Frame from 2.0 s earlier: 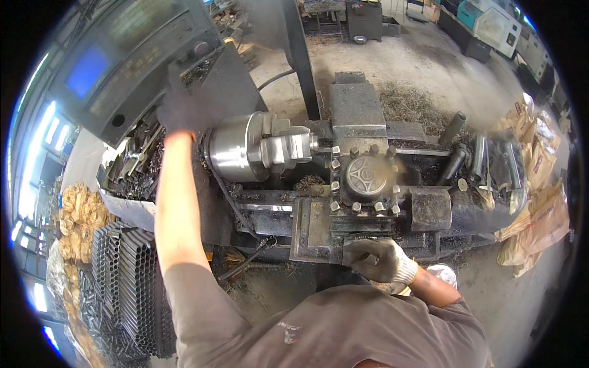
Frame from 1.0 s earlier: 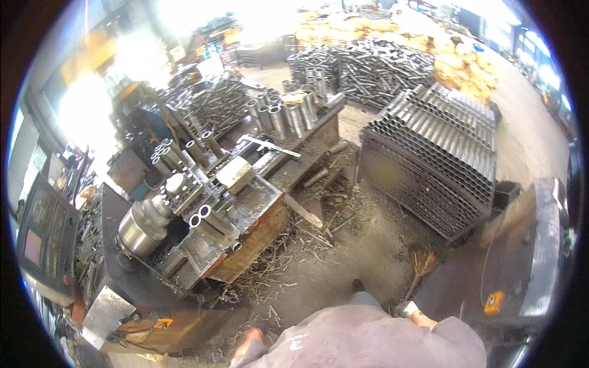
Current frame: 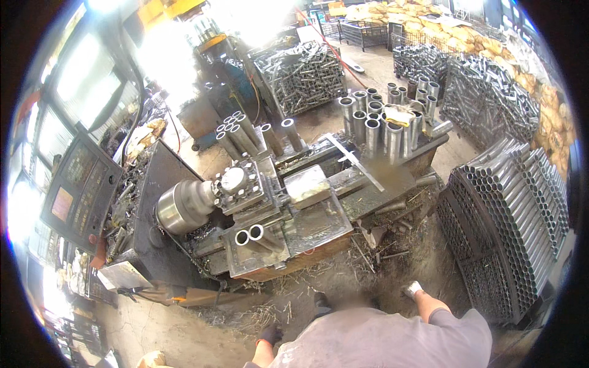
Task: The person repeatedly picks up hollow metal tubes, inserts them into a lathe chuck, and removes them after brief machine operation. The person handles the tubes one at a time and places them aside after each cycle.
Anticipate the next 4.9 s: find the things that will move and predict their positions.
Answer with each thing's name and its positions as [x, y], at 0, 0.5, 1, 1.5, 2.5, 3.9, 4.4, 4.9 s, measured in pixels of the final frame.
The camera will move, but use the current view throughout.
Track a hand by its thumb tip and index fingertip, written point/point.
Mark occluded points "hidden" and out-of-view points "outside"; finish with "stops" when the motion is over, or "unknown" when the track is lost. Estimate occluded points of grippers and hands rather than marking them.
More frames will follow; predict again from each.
hollow steel tube: [252, 243] [252, 243] [252, 243] [252, 243] [252, 243] [252, 243] [194, 239] [199, 173]
left hand: [282, 331]/[280, 328] [214, 319]/[205, 316] [185, 310]/[186, 311] [216, 311]/[222, 312] [265, 323]/[261, 321] [242, 273]/[236, 265] [215, 250]/[207, 233] [211, 181]/[211, 179]
right hand: [403, 291]/[402, 292] [416, 256]/[418, 255] [373, 175]/[373, 169] [234, 184]/[229, 175] [222, 170]/[224, 164] [270, 151]/[271, 142] [238, 181]/[233, 169] [230, 172]/[230, 160]

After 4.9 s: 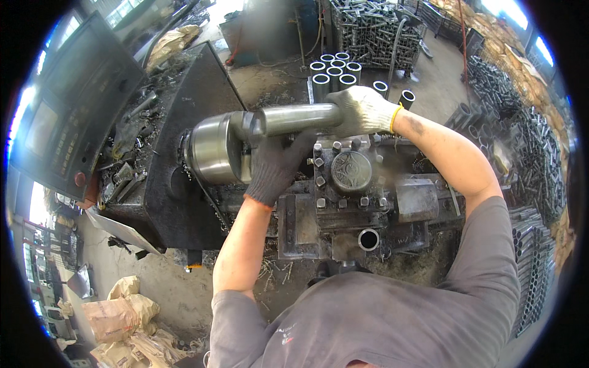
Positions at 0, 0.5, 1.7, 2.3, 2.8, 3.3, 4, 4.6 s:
hollow steel tube: hidden hidden [412, 125] [437, 233] [402, 277] [309, 359] outside outside
hollow steel tube: [299, 120] [319, 142] [298, 145] [298, 145] [298, 145] hidden hidden hidden
left hand: [310, 137]/[303, 129] [198, 270]/[211, 267] [107, 154]/[88, 148] [232, 245]/[231, 243] [306, 362]/[304, 361] outside outside/[408, 364] outside
right hand: [335, 131]/[336, 112] [349, 154]/[351, 148] [400, 120]/[402, 110] [427, 250]/[427, 235] [406, 291]/[396, 280] [323, 359]/[307, 355] outside unknown

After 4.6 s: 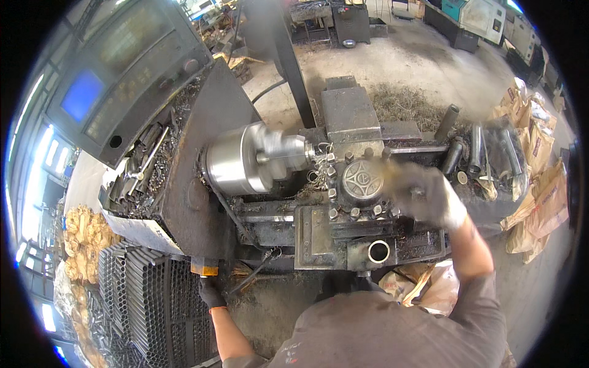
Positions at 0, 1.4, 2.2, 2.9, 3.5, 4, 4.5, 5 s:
hollow steel tube: [309, 151] [309, 151] [369, 109] [404, 233] hidden hidden hidden hidden
hollow steel tube: [373, 253] [373, 253] [373, 253] [373, 253] [332, 125] [335, 149] [335, 148] [316, 147]
left hand: [208, 276]/[208, 275] [291, 311]/[292, 306] [323, 152]/[319, 132] [306, 184]/[300, 161] [233, 277]/[234, 273] [203, 275]/[209, 277] [203, 274]/[212, 279] [208, 275]/[214, 274]
right hand: [395, 201]/[388, 184] [335, 148]/[332, 144] [380, 134]/[380, 119] [397, 262]/[401, 234] [368, 131]/[363, 120] [364, 153]/[362, 150] [355, 150]/[355, 146] [316, 150]/[308, 128]

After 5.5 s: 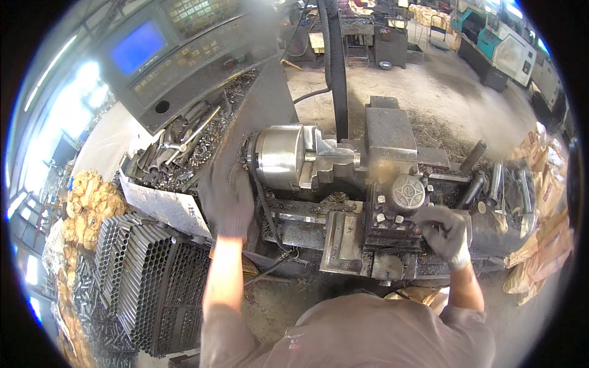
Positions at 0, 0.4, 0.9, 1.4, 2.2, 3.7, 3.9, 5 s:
left hand: [240, 176]/[225, 161] [246, 84]/[220, 64] [296, 351]/[295, 351] outside outside outside outside outside
right hand: [428, 231]/[420, 219] [420, 258]/[418, 244] [322, 298]/[317, 297] [311, 297]/[310, 296] [246, 330]/[245, 330] unknown

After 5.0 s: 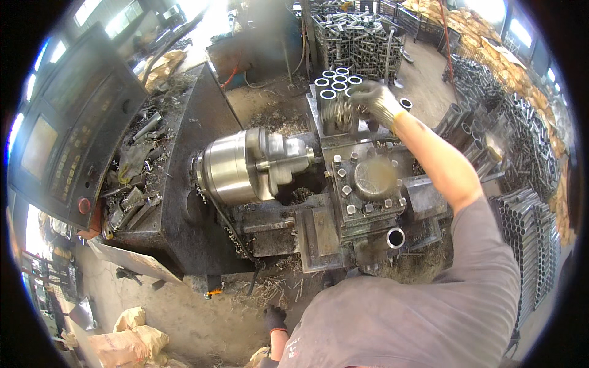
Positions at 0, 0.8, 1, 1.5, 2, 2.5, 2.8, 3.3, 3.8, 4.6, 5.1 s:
hollow steel tube: [310, 155] [318, 155] [316, 157] [349, 146] hidden hidden hidden hidden hidden [382, 110] [465, 189]
hollow steel tube: [390, 242] [390, 242] [390, 242] [390, 242] [383, 231] [339, 128] [331, 149] [330, 153] [322, 153] [314, 161] [314, 161]
left hand: [281, 311]/[278, 306] [323, 161]/[317, 143] [314, 155]/[309, 141] [308, 182]/[300, 164] [395, 246]/[385, 221] [279, 190]/[263, 176] [254, 259]/[257, 260] [205, 301]/[218, 301] [197, 300]/[208, 307] [135, 230]/[116, 221] [156, 217]/[136, 203]
right hand: [350, 101]/[348, 92] [321, 163]/[305, 159] [329, 165]/[321, 167] [370, 157]/[367, 145] [420, 148]/[406, 130] [375, 125]/[374, 117] [357, 158]/[360, 147] [353, 164]/[357, 155] [332, 163]/[332, 154] [388, 127]/[385, 118] [450, 197]/[452, 183]

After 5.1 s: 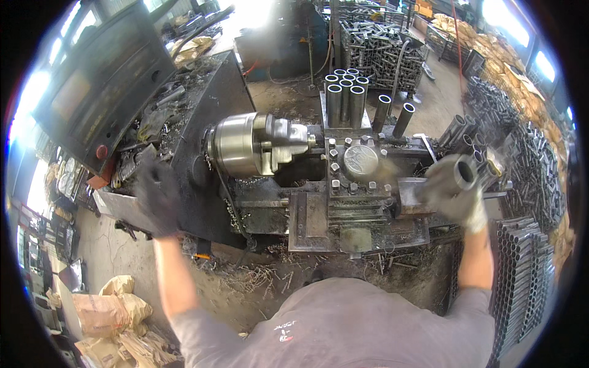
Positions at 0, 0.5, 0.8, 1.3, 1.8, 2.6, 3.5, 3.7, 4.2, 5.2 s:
hollow steel tube: [448, 181] [370, 234] [322, 285] outside outside outside stops
left hand: [164, 169]/[150, 152] [296, 359]/[293, 359] [307, 362]/[305, 361] outside outside outside outside outside unknown
right hand: [432, 187]/[435, 173] [359, 244]/[361, 227] [321, 300]/[317, 288] outside outside unknown

